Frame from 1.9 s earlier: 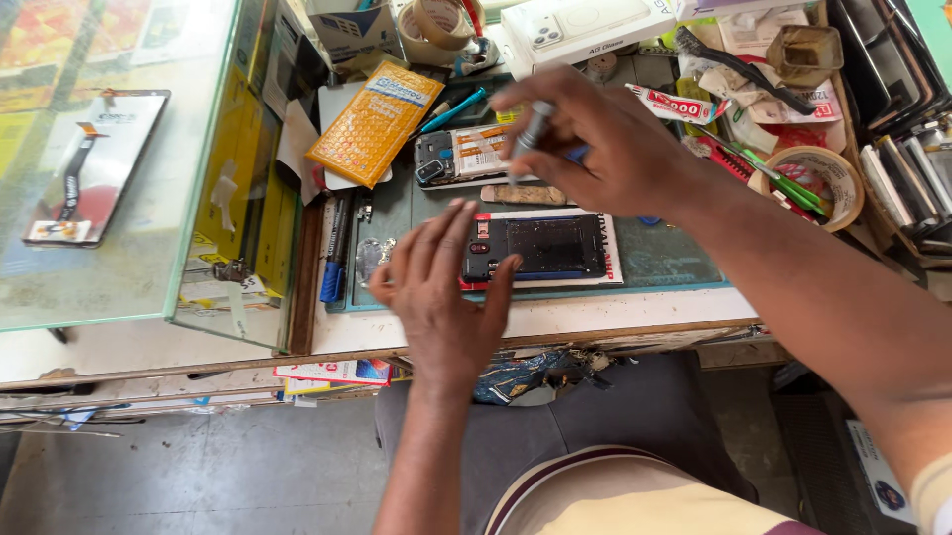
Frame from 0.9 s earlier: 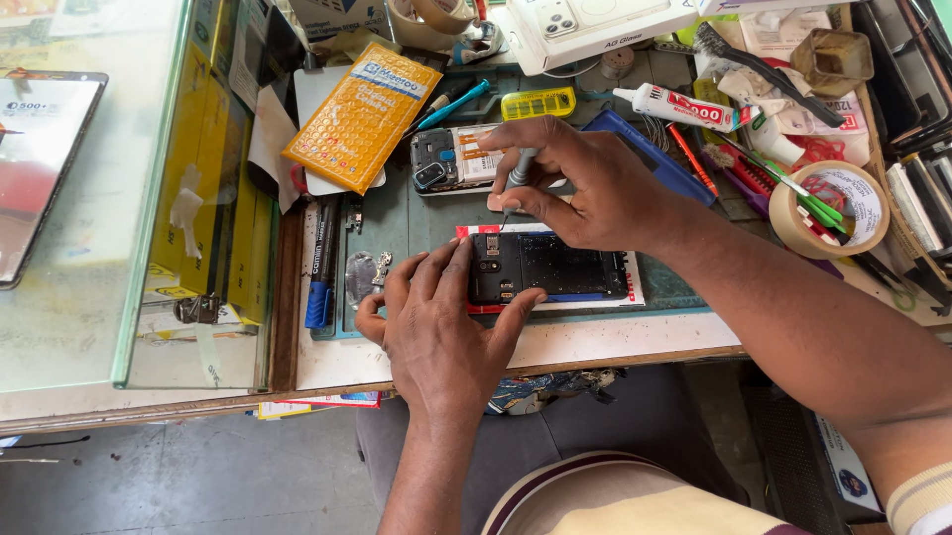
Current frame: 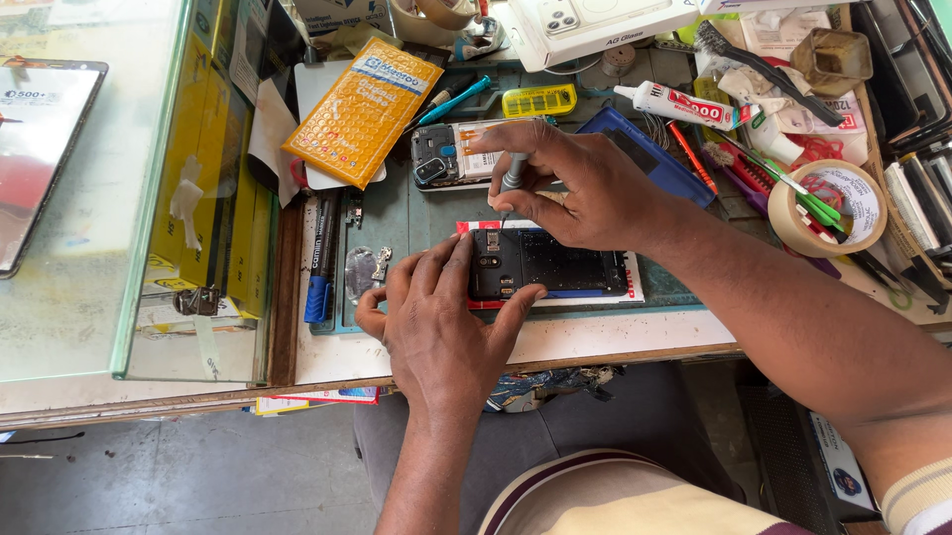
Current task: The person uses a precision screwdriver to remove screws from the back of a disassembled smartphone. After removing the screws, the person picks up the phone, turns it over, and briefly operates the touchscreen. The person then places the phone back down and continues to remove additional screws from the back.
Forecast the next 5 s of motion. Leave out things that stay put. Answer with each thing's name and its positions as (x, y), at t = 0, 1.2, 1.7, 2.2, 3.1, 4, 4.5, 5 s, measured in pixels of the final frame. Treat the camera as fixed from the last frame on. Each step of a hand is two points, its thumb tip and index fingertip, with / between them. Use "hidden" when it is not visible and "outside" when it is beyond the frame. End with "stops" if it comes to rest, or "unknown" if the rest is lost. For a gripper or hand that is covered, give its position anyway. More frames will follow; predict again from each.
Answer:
grey precision screwdriver: (512, 175) (511, 177) (517, 158) (522, 144) (502, 179) (572, 98) (604, 136) (602, 139)
left hand: (540, 293)/(458, 241) (536, 287)/(460, 232) (533, 259)/(464, 206) (538, 275)/(461, 221) (533, 291)/(458, 237) (538, 280)/(460, 224) (538, 282)/(469, 226) (613, 424)/(570, 406)

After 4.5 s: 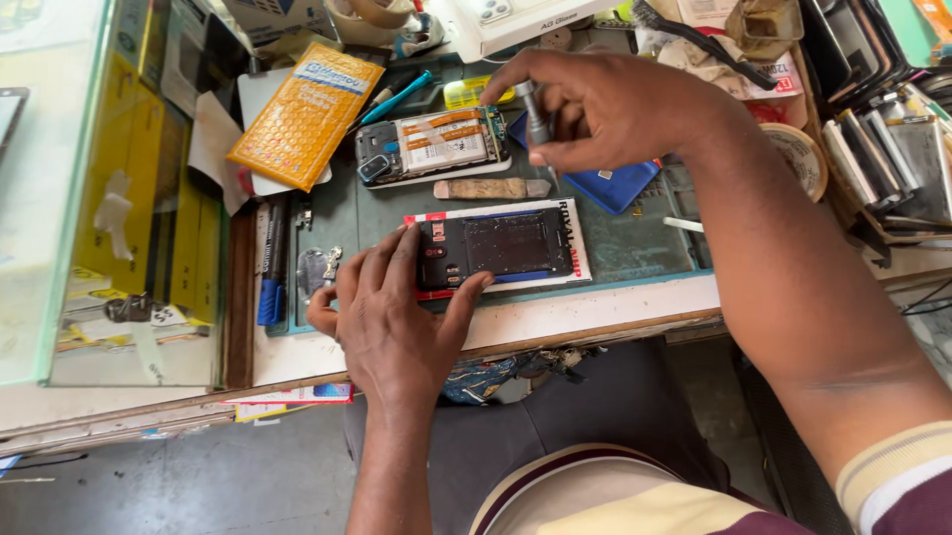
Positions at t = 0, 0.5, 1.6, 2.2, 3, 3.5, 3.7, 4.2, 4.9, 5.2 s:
grey precision screwdriver: (537, 126) (536, 129) hidden hidden (518, 157) (525, 189) (522, 198) (520, 193) (525, 185) (520, 180)
yellow-green banknote: hidden hidden (585, 384) (602, 402) hidden hidden hidden hidden hidden hidden
left hand: (486, 278)/(412, 228) (579, 414)/(537, 399) (530, 502)/(509, 486) (600, 403)/(645, 380) (434, 367)/(434, 339) (421, 360)/(422, 336) (417, 352)/(418, 329) (414, 346)/(412, 328) (384, 358)/(377, 345) (372, 368)/(366, 357)

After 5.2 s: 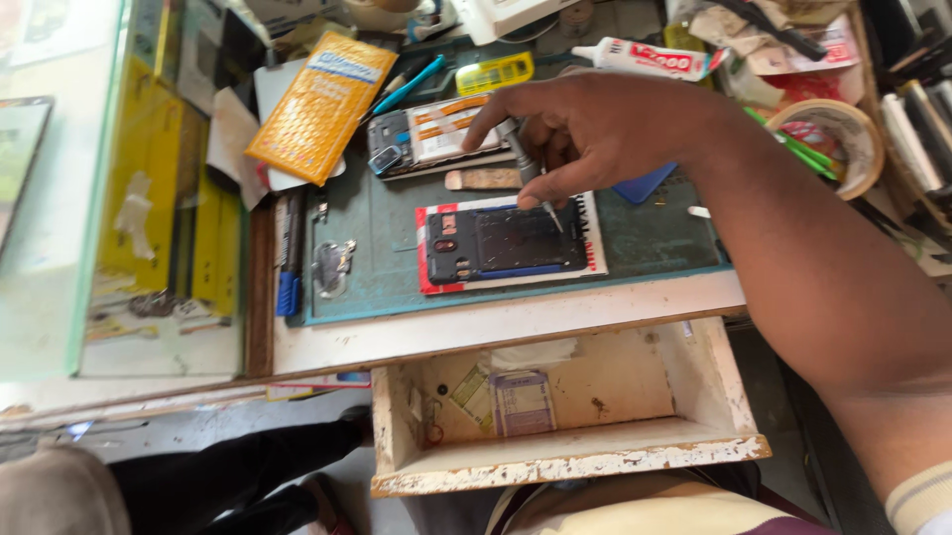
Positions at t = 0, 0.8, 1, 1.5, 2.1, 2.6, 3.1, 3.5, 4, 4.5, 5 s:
grey precision screwdriver: (528, 169) (538, 171) (544, 156) (542, 126) (541, 123) (515, 106) (508, 93) (489, 109) (484, 116) (480, 116) (475, 124)
left hand: (376, 369)/(370, 357) (415, 362)/(403, 355) (545, 302)/(535, 291) (576, 250)/(570, 246) (541, 238)/(539, 234) (471, 206)/(470, 204) (460, 202)/(464, 191) (450, 197)/(467, 197) (445, 191)/(461, 197) (451, 196)/(459, 191) (437, 195)/(454, 200)
right hand: (525, 211)/(466, 145) (537, 212)/(478, 151) (541, 197)/(483, 132) (540, 169)/(490, 82) (535, 166)/(482, 78) (505, 148)/(492, 31) (494, 140)/(504, 3) (479, 158)/(480, 37) (476, 160)/(474, 51) (474, 156)/(473, 52) (468, 163)/(470, 66)

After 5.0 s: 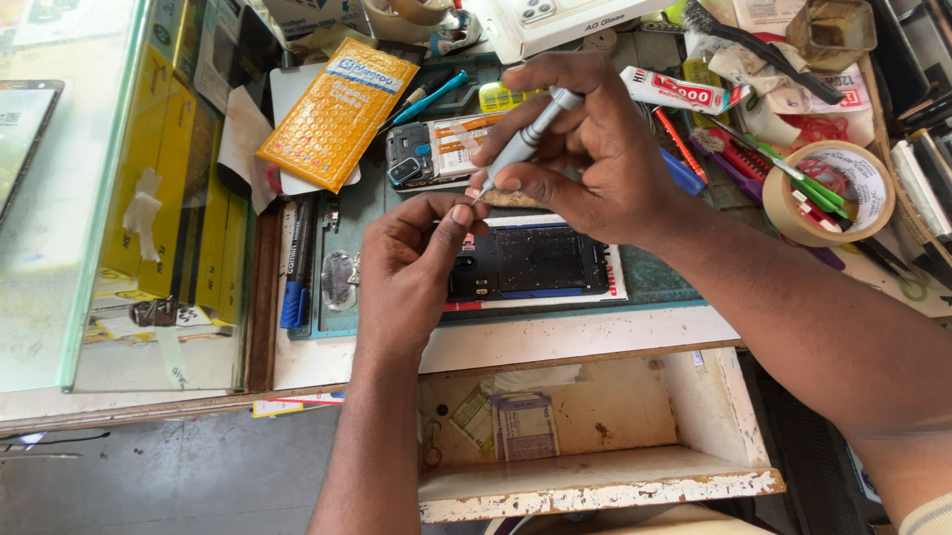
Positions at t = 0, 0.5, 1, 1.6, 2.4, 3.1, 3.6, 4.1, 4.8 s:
grey precision screwdriver: (521, 144) (490, 159) (477, 171) (470, 186) (452, 184) (452, 186) (460, 187) (498, 143) (496, 132)
left hand: (466, 211)/(481, 217) (458, 227)/(458, 200) (453, 255)/(440, 242) (455, 258)/(443, 242) (455, 255)/(441, 238) (454, 255)/(439, 239) (454, 256)/(442, 241) (463, 246)/(450, 234) (598, 275)/(591, 279)
right hand: (507, 182)/(525, 88) (481, 197)/(482, 102) (468, 202)/(445, 117) (459, 220)/(429, 143) (444, 222)/(408, 144) (451, 218)/(409, 142) (456, 219)/(419, 143) (474, 183)/(473, 99) (482, 156)/(486, 80)

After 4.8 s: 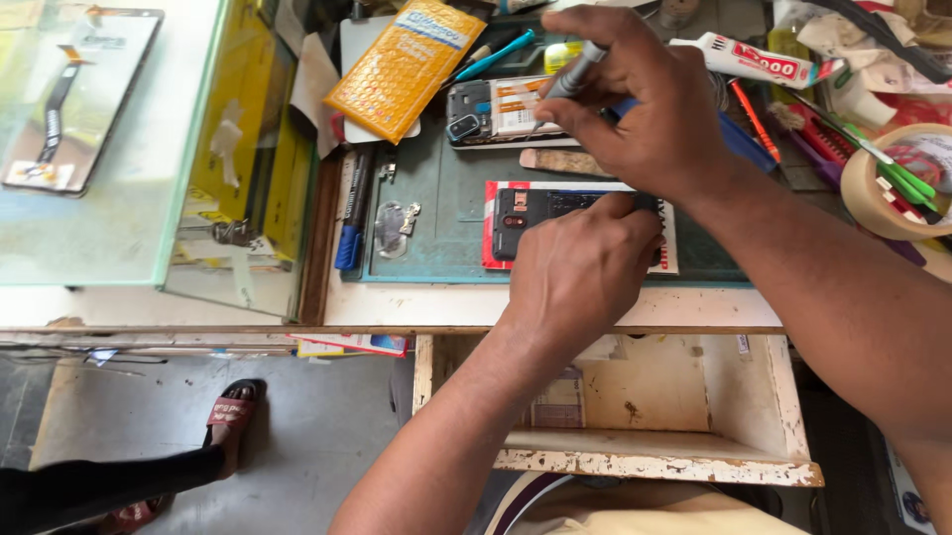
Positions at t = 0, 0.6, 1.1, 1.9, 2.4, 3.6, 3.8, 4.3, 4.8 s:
grey precision screwdriver: (565, 82) (610, 52) (607, 80) (590, 94) (588, 95) (515, 170) (526, 165) (523, 167) (528, 161)
left hand: (648, 241)/(641, 245) (600, 203)/(604, 186) (521, 147)/(543, 151) (511, 148)/(529, 149) (522, 153)/(535, 143) (495, 231)/(480, 218) (497, 236)/(481, 219) stops
right hand: (547, 107)/(563, 25) (581, 83)/outside (587, 118)/(623, 8) (582, 129)/(612, 27) (581, 121)/(622, 26) (519, 203)/(482, 130) (511, 203)/(487, 126) (516, 196)/(488, 124) (515, 191)/(490, 122)

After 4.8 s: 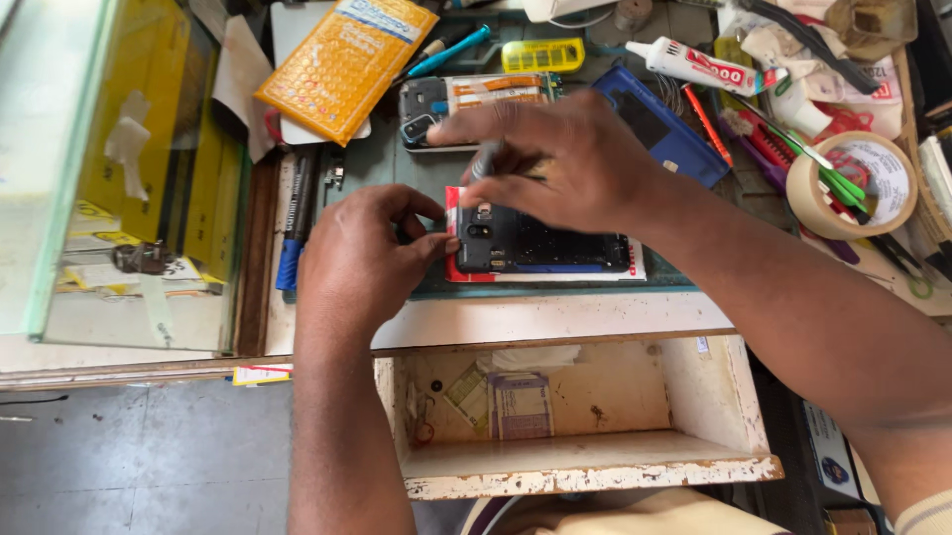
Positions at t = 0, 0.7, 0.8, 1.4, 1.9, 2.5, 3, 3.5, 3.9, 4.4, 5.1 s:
grey precision screwdriver: (480, 166) (483, 173) (482, 170) (555, 66) (584, 48) (578, 59) (560, 85) (541, 97) (539, 98) (533, 108) (503, 190)
left hand: (452, 247)/(430, 220) (449, 247)/(429, 219) (450, 247)/(431, 219) (489, 231)/(472, 215) (627, 255)/(617, 248) (498, 161)/(494, 181) (473, 158)/(480, 188) (448, 149)/(473, 182) (443, 149)/(468, 180) (444, 150)/(466, 181) (446, 224)/(420, 222)
right hand: (468, 198)/(437, 124) (470, 212)/(437, 134) (467, 215)/(437, 134) (525, 93)/(546, 9) (551, 69)/outside (550, 79)/outside (542, 112)/(567, 9) (529, 126)/(554, 29) (523, 129)/(548, 33) (526, 135)/(540, 37) (493, 227)/(464, 140)

